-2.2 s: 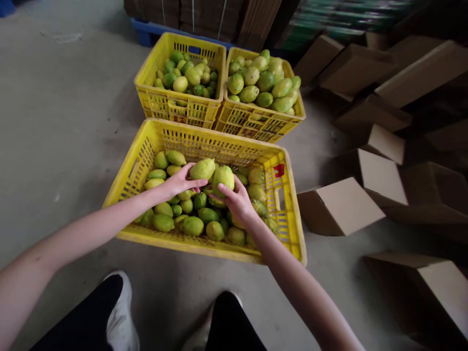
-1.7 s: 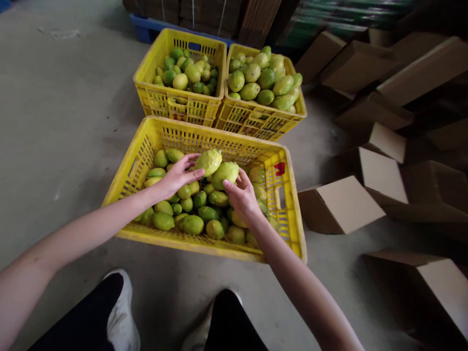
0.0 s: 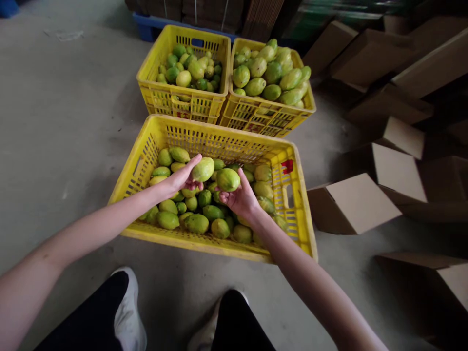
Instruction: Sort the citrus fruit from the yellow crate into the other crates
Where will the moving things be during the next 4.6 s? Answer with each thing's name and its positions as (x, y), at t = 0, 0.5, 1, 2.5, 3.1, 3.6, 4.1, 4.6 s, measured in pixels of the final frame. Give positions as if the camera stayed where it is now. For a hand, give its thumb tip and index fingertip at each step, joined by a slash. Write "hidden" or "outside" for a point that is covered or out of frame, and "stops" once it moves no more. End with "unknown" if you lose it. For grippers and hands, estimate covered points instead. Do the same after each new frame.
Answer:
yellow-green lemon: (203, 170) (211, 170) (210, 160) (211, 164) (212, 169) (199, 160) (203, 158) (210, 186)
large green lemon: (228, 179) (233, 172) (231, 168) (238, 172) (238, 177) (246, 178) (238, 166) (248, 170)
left hand: (202, 155)/(208, 179) (217, 186)/(209, 162) (208, 162)/(203, 153) (212, 178)/(209, 160) (215, 183)/(210, 159) (194, 143)/(211, 149) (199, 144)/(211, 147) (216, 172)/(215, 177)
right hand: (236, 165)/(219, 181) (223, 185)/(241, 166) (233, 180)/(240, 166) (233, 180)/(244, 170) (225, 190)/(252, 174) (258, 163)/(241, 163) (247, 152)/(240, 151) (255, 159)/(254, 162)

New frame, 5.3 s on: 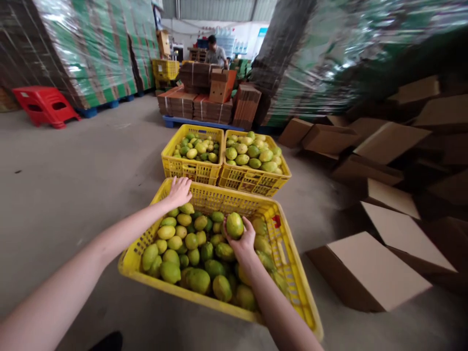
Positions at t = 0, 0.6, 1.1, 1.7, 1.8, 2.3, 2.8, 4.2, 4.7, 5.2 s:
large green lemon: (235, 225) (255, 208) (283, 134) (273, 146) stops
left hand: (188, 193)/(190, 184) (174, 190)/(178, 180) (175, 191)/(177, 184) (175, 191)/(176, 184) (175, 191)/(175, 184) (173, 192)/(174, 183) (172, 191)/(174, 179) (189, 195)/(199, 192) (181, 190)/(192, 185) (183, 190)/(192, 186)
right hand: (239, 217)/(237, 215) (258, 204)/(254, 201) (277, 135)/(284, 134) (272, 145)/(271, 144) (276, 145)/(273, 146) (283, 167)/(284, 164) (256, 253)/(257, 250) (238, 224)/(237, 223) (224, 233)/(223, 230) (236, 226)/(244, 223)

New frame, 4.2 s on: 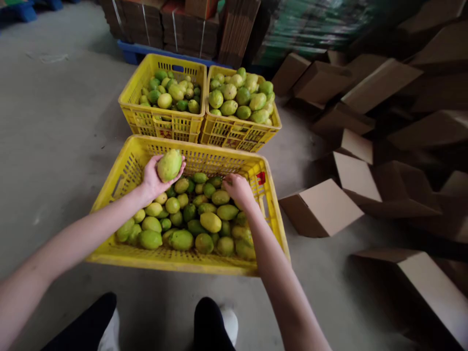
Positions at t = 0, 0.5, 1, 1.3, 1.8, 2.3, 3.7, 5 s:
large pale green lemon: (170, 165) (159, 159) (161, 159) (165, 164) (167, 165) (166, 164) (178, 164) (175, 173)
green and orange-yellow lemon: (242, 182) (242, 182) (242, 182) (240, 182) (235, 184) (221, 187) (211, 172) (203, 182)
left hand: (164, 155)/(178, 150) (153, 149)/(167, 142) (155, 149)/(168, 142) (159, 154)/(173, 149) (161, 156)/(173, 151) (159, 155)/(171, 151) (187, 182)/(180, 152) (170, 155)/(183, 162)
right hand: (224, 182)/(223, 180) (209, 192)/(208, 189) (222, 183)/(231, 180) (233, 182)/(240, 176) (231, 181)/(237, 175) (215, 187)/(214, 185) (200, 182)/(217, 170) (215, 172)/(206, 176)

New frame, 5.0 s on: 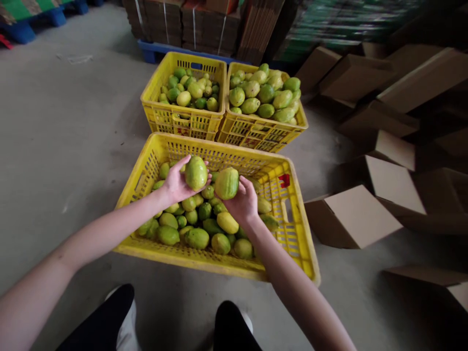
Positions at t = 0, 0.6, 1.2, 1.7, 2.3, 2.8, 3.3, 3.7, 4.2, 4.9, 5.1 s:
large pale green lemon: (196, 173) (197, 173) (196, 174) (192, 175) (195, 198) (229, 183) (229, 185) (227, 185) (240, 198) (228, 192) (227, 189)
green and orange-yellow lemon: (227, 183) (222, 192) (231, 188) (233, 172) (207, 170) (206, 174) (206, 172) (206, 171) (193, 179) (186, 171) (187, 175)
left hand: (192, 154)/(204, 161) (188, 150)/(203, 155) (193, 163)/(205, 161) (190, 158)/(201, 161) (209, 169)/(212, 172) (217, 187)/(211, 164) (200, 176)/(217, 167) (202, 170)/(206, 164) (189, 164)/(200, 165) (182, 156)/(188, 161) (182, 164)/(193, 161)
right hand: (239, 173)/(227, 177) (231, 175)/(217, 182) (241, 173)/(226, 177) (224, 170)/(232, 160) (199, 205)/(192, 187) (222, 185)/(232, 168) (229, 189)/(231, 170) (226, 186)/(231, 178) (246, 176)/(234, 184) (239, 181)/(227, 181) (233, 182)/(224, 182)

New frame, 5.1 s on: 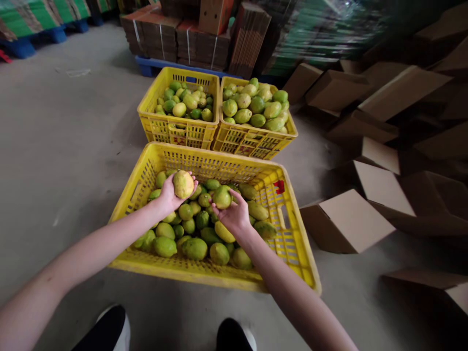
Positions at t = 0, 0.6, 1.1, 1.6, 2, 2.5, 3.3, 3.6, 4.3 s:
large pale green lemon: (222, 197) (228, 196) (227, 188) (218, 184) (216, 190) (225, 204) (220, 206) (223, 199) (222, 201)
green and orange-yellow lemon: (183, 184) (184, 179) (202, 188) (196, 176) (184, 179) (186, 187) (188, 200) (188, 186) (182, 180)
left hand: (178, 173)/(188, 170) (179, 168)/(194, 174) (211, 202)/(206, 181) (196, 173)/(197, 166) (182, 161)/(191, 168) (187, 170)/(200, 173) (200, 178)/(202, 194) (191, 171)/(193, 175) (184, 166)/(186, 168)
right hand: (228, 190)/(219, 190) (234, 188)/(218, 192) (213, 196)/(233, 179) (215, 195)/(228, 179) (230, 184)/(223, 187) (232, 182)/(217, 194) (228, 185)/(213, 198) (230, 184)/(219, 189) (223, 187)/(219, 188)

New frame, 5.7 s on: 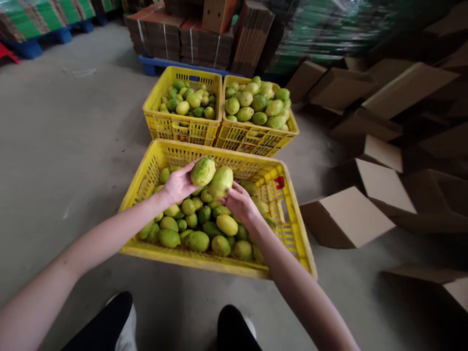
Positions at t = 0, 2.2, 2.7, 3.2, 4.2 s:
large pale green lemon: (221, 182) (234, 200) (243, 192) (265, 156) (246, 83)
left hand: (196, 162)/(206, 158) (161, 154)/(156, 149) (161, 155)/(157, 152) (161, 157)/(157, 151) (163, 160)/(155, 153)
right hand: (226, 190)/(223, 182) (232, 185)/(232, 191) (244, 185)/(241, 186) (266, 148)/(266, 151) (238, 87)/(235, 90)

